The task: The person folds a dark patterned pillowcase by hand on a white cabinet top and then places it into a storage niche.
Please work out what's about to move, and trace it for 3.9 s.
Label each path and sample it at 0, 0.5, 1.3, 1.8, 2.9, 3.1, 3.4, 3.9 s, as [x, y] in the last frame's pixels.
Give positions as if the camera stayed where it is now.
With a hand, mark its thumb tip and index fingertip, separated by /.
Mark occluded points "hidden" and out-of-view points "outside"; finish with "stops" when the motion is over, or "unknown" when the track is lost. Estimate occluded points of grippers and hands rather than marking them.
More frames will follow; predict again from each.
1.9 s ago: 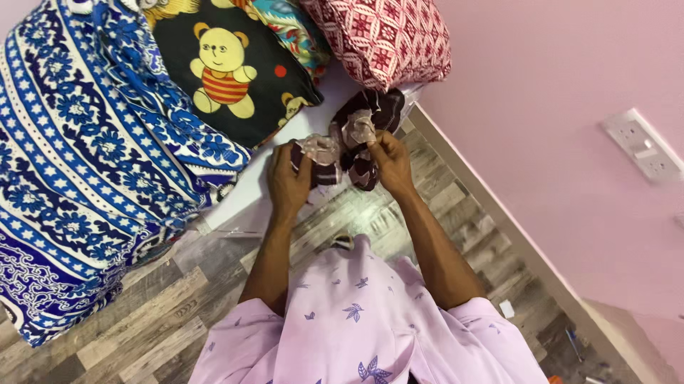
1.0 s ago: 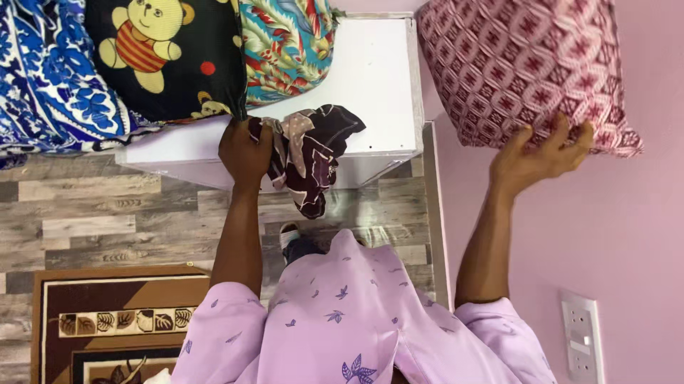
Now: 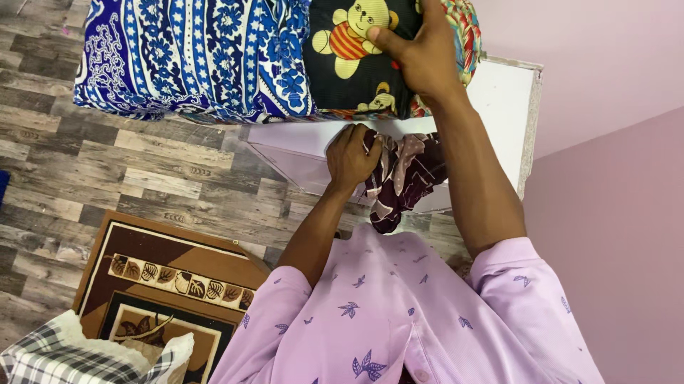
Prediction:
dark maroon patterned pillowcase: [404, 173] [397, 188] [407, 175] [407, 173] [403, 177] [407, 174] stops
blue and white patterned pillow: [198, 55] [480, 107] [437, 252] stops
teal floral bolster: [460, 43] [460, 43] [296, 93] [310, 87] [468, 198] [495, 217] stops
right hand: [370, 32]/outside [617, 204]/[630, 196] [449, 50]/[474, 34] [629, 98]/[634, 92] unknown

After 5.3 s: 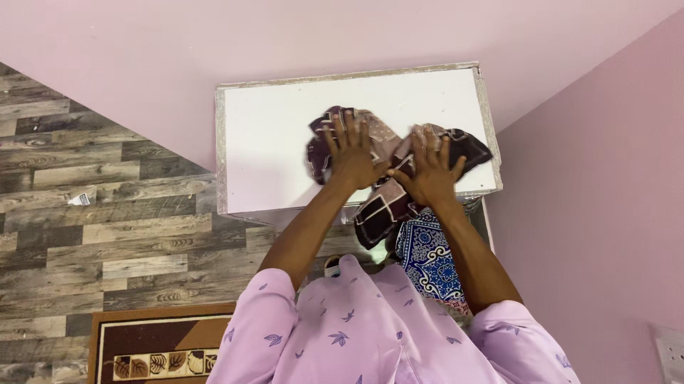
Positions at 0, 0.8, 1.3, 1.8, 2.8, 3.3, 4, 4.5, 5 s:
dark maroon patterned pillowcase: [391, 165] [411, 119] [291, 132] [302, 166] [422, 136] [362, 114] [281, 123] [291, 165] [415, 169]
left hand: [388, 165]/[362, 119] [410, 117]/[391, 74] [289, 126]/[252, 95] [299, 184]/[267, 175] [414, 139]/[379, 94] [355, 110]/[326, 74] [271, 120]/[242, 98] [302, 173]/[260, 163] [419, 179]/[366, 139]
right hand: [387, 174]/[411, 133] [407, 122]/[442, 87] [287, 131]/[308, 92] [316, 195]/[312, 153] [428, 141]/[452, 100] [367, 118]/[387, 79] [284, 126]/[289, 87] [323, 180]/[305, 148] [454, 180]/[438, 151]

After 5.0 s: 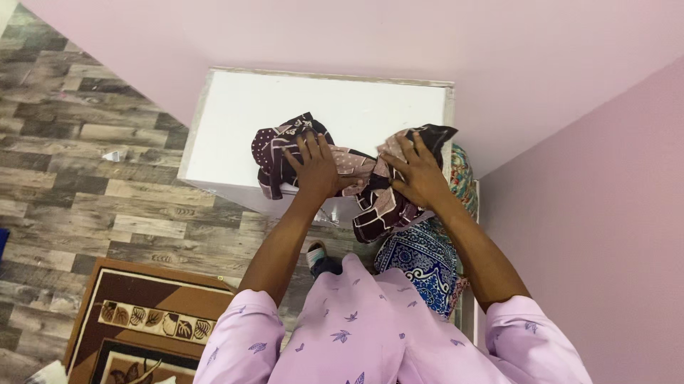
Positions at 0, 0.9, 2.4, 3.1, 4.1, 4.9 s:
dark maroon patterned pillowcase: [358, 171] [341, 107] [257, 138] [395, 167] [413, 111] [239, 113]
left hand: [361, 181]/[318, 134] [324, 105]/[281, 67] [251, 139]/[223, 117] [402, 190]/[382, 157] [411, 112]/[417, 90] [239, 122]/[215, 95]
right hand: [393, 188]/[382, 158] [360, 108]/[405, 81] [285, 151]/[280, 120] [430, 189]/[425, 161] [429, 122]/[449, 93] [260, 124]/[242, 100]

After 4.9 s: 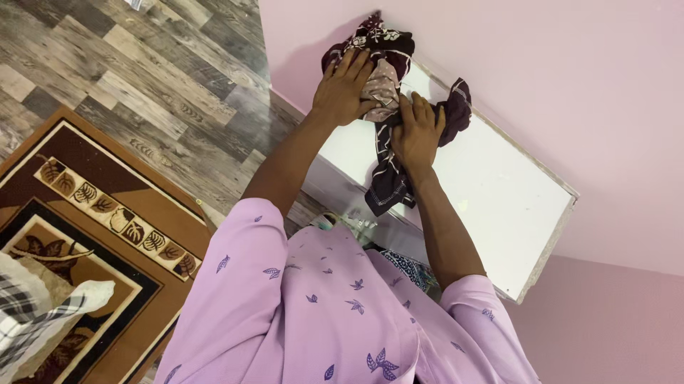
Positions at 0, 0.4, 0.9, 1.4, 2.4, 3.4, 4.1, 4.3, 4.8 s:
dark maroon patterned pillowcase: [387, 98] [389, 160] [468, 238] [492, 208] [481, 144] [383, 166] [430, 246] [422, 231] [376, 154]
left hand: [379, 106]/[369, 61] [373, 176]/[364, 136] [443, 258]/[442, 218] [476, 224]/[484, 169] [465, 159]/[481, 117] [353, 168]/[360, 144] [408, 274]/[410, 236] [397, 241]/[398, 208] [363, 161]/[359, 118]
right hand: [404, 125]/[405, 92] [411, 195]/[408, 169] [487, 260]/[506, 242] [520, 232]/[561, 230] [500, 157]/[538, 160] [405, 193]/[439, 176] [455, 265]/[487, 253] [462, 248]/[485, 227] [404, 136]/[425, 109]

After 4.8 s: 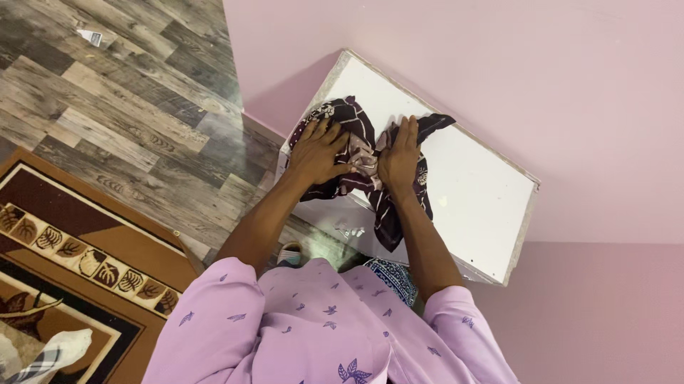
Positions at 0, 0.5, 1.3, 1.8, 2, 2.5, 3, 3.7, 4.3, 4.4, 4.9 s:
dark maroon patterned pillowcase: [366, 162] [365, 111] [392, 169] [429, 233] [428, 238] [339, 212] [343, 221] [418, 250] [413, 243] [417, 240] [419, 207]
left hand: [355, 170]/[347, 131] [359, 119]/[352, 86] [380, 180]/[368, 141] [410, 243]/[392, 208] [404, 238]/[381, 211] [334, 201]/[322, 196] [343, 213]/[333, 215] [431, 248]/[428, 240] [425, 244]/[411, 241] [427, 244]/[412, 242] [417, 214]/[403, 217]
right hand: [389, 144]/[405, 118] [386, 104]/[394, 80] [415, 168]/[428, 148] [445, 253]/[469, 239] [442, 254]/[476, 249] [354, 217]/[380, 223] [360, 217]/[379, 227] [432, 245]/[447, 254] [434, 245]/[439, 247] [437, 245]/[450, 250] [424, 209]/[455, 193]

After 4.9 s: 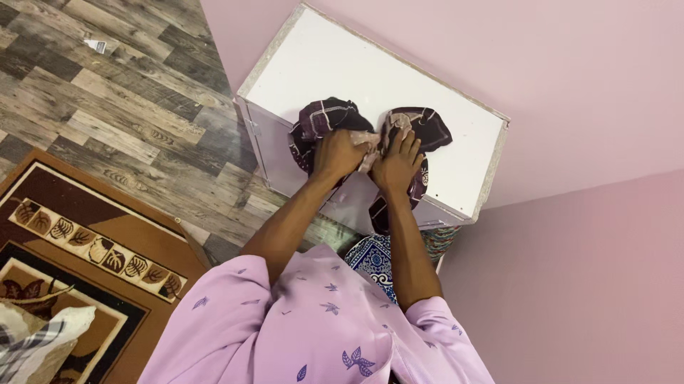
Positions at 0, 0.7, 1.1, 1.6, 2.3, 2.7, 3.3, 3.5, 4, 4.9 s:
dark maroon patterned pillowcase: [374, 144] [351, 65] [355, 56] [391, 81] [471, 128] [462, 145] [411, 174] [397, 158] [346, 119] [336, 61]
left hand: [368, 146]/[357, 152] [341, 70]/[316, 33] [351, 59]/[328, 21] [386, 87]/[371, 64] [471, 132]/[455, 111] [459, 157]/[440, 134] [390, 175]/[370, 139] [376, 164]/[353, 126] [331, 116]/[289, 98] [327, 61]/[312, 36]
right hand: [382, 148]/[412, 131] [361, 78]/[387, 56] [369, 68]/[392, 48] [402, 82]/[422, 59] [482, 115]/[501, 107] [477, 142]/[500, 127] [423, 183]/[443, 165] [405, 173]/[423, 150] [357, 125]/[375, 94] [340, 65]/[352, 35]

